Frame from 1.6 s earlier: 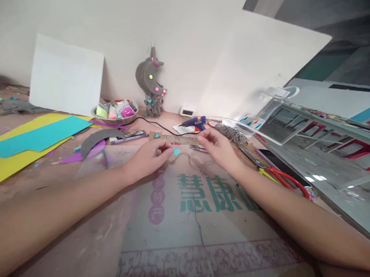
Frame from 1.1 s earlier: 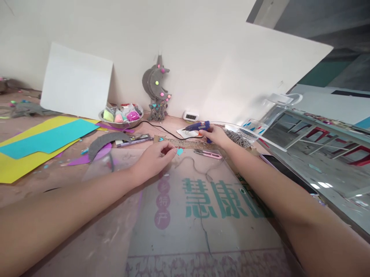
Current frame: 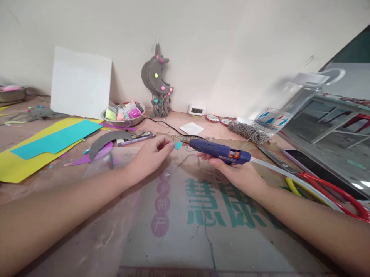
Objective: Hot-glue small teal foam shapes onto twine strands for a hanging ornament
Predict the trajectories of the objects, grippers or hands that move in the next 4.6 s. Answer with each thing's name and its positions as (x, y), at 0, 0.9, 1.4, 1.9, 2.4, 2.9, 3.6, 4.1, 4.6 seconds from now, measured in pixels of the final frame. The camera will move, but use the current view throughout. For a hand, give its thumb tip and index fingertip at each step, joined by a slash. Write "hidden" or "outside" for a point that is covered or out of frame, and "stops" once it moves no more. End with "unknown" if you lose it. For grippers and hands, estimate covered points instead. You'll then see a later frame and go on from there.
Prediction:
blue hot glue gun: (219, 151) (212, 156) stops
right hand: (207, 159)/(201, 156) (204, 162)/(208, 163) (203, 162)/(206, 161) stops

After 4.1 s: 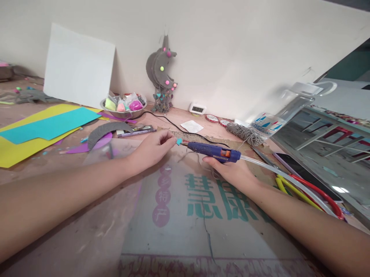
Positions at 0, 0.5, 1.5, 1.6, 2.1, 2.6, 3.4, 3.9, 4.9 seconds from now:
blue hot glue gun: (214, 152) (214, 151) (214, 150) (214, 150) (232, 131) (208, 120) stops
small teal foam heart: (179, 141) (179, 141) (179, 141) (179, 141) (180, 140) (181, 142) (181, 142) (181, 143) (183, 150)
left hand: (176, 138)/(171, 147) (177, 138)/(171, 147) (177, 138)/(171, 147) (177, 138)/(172, 147) (176, 138)/(172, 147) (178, 138)/(173, 147) (178, 139)/(174, 147) (178, 140)/(174, 147) (180, 147)/(177, 153)
right hand: (203, 157)/(204, 157) (205, 156)/(206, 157) (204, 156)/(205, 157) (205, 156)/(206, 158) (222, 138)/(218, 149) (204, 124)/(206, 124) (210, 134)/(209, 134) (191, 156)/(187, 159) (194, 156)/(187, 158)

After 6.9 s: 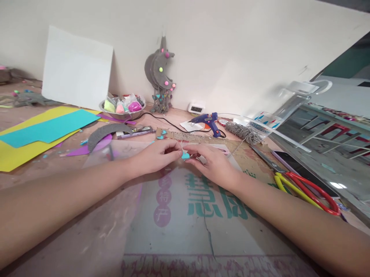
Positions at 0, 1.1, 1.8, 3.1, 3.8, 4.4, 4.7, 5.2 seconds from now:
right hand: (189, 161)/(181, 147) (189, 156)/(184, 148) (192, 156)/(190, 138) (218, 128)/(214, 133) (191, 150)/(189, 154) stops

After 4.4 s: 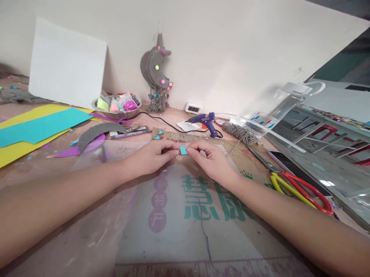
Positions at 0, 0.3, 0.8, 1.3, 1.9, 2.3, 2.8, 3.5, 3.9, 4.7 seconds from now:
left hand: (181, 152)/(181, 157) (182, 151)/(180, 159) (180, 155)/(176, 162) (180, 146)/(181, 147) (180, 148)/(175, 155) (178, 142)/(172, 150) (179, 146)/(174, 153) (179, 148)/(175, 155) (178, 147)/(175, 154) (182, 152)/(179, 157)
right hand: (187, 150)/(186, 154) (188, 150)/(186, 154) (187, 150)/(185, 154) (187, 151)/(185, 155) (201, 141)/(200, 143) (187, 151)/(181, 149) (184, 155)/(180, 152) (184, 152)/(182, 157) (184, 153)/(182, 155) (189, 146)/(189, 160)

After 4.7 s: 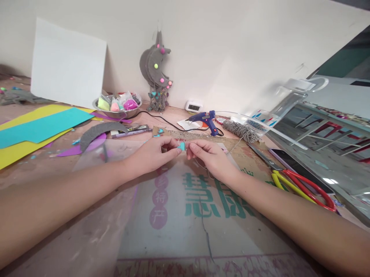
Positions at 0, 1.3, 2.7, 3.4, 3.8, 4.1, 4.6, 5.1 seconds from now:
right hand: (189, 144)/(189, 158) (198, 137)/(197, 140) (206, 133)/(205, 146) (190, 148)/(189, 149) (192, 144)/(189, 152) (189, 147)/(190, 154) (184, 154)/(182, 155) (193, 145)/(193, 135)

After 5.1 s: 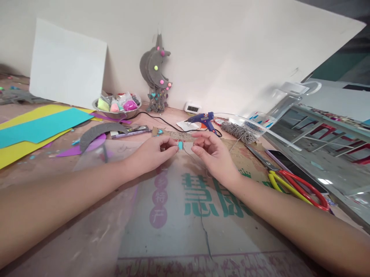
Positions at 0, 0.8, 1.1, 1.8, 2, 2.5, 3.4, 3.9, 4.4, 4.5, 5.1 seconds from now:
left hand: (179, 147)/(177, 153) (180, 148)/(176, 153) (181, 148)/(177, 154) (179, 147)/(178, 153) (179, 148)/(177, 154) (179, 149)/(178, 155) (180, 149)/(179, 155) (179, 150)/(178, 156) (181, 148)/(178, 154) (182, 149)/(178, 154) (183, 159)/(182, 164)
right hand: (193, 146)/(192, 136) (194, 148)/(190, 153) (188, 170)/(191, 168) (189, 162)/(185, 152) (188, 162)/(189, 156) (193, 158)/(193, 160) (191, 159)/(188, 151) (192, 162)/(186, 161) (182, 155)/(182, 150) (182, 155)/(182, 152) (183, 154)/(189, 157)

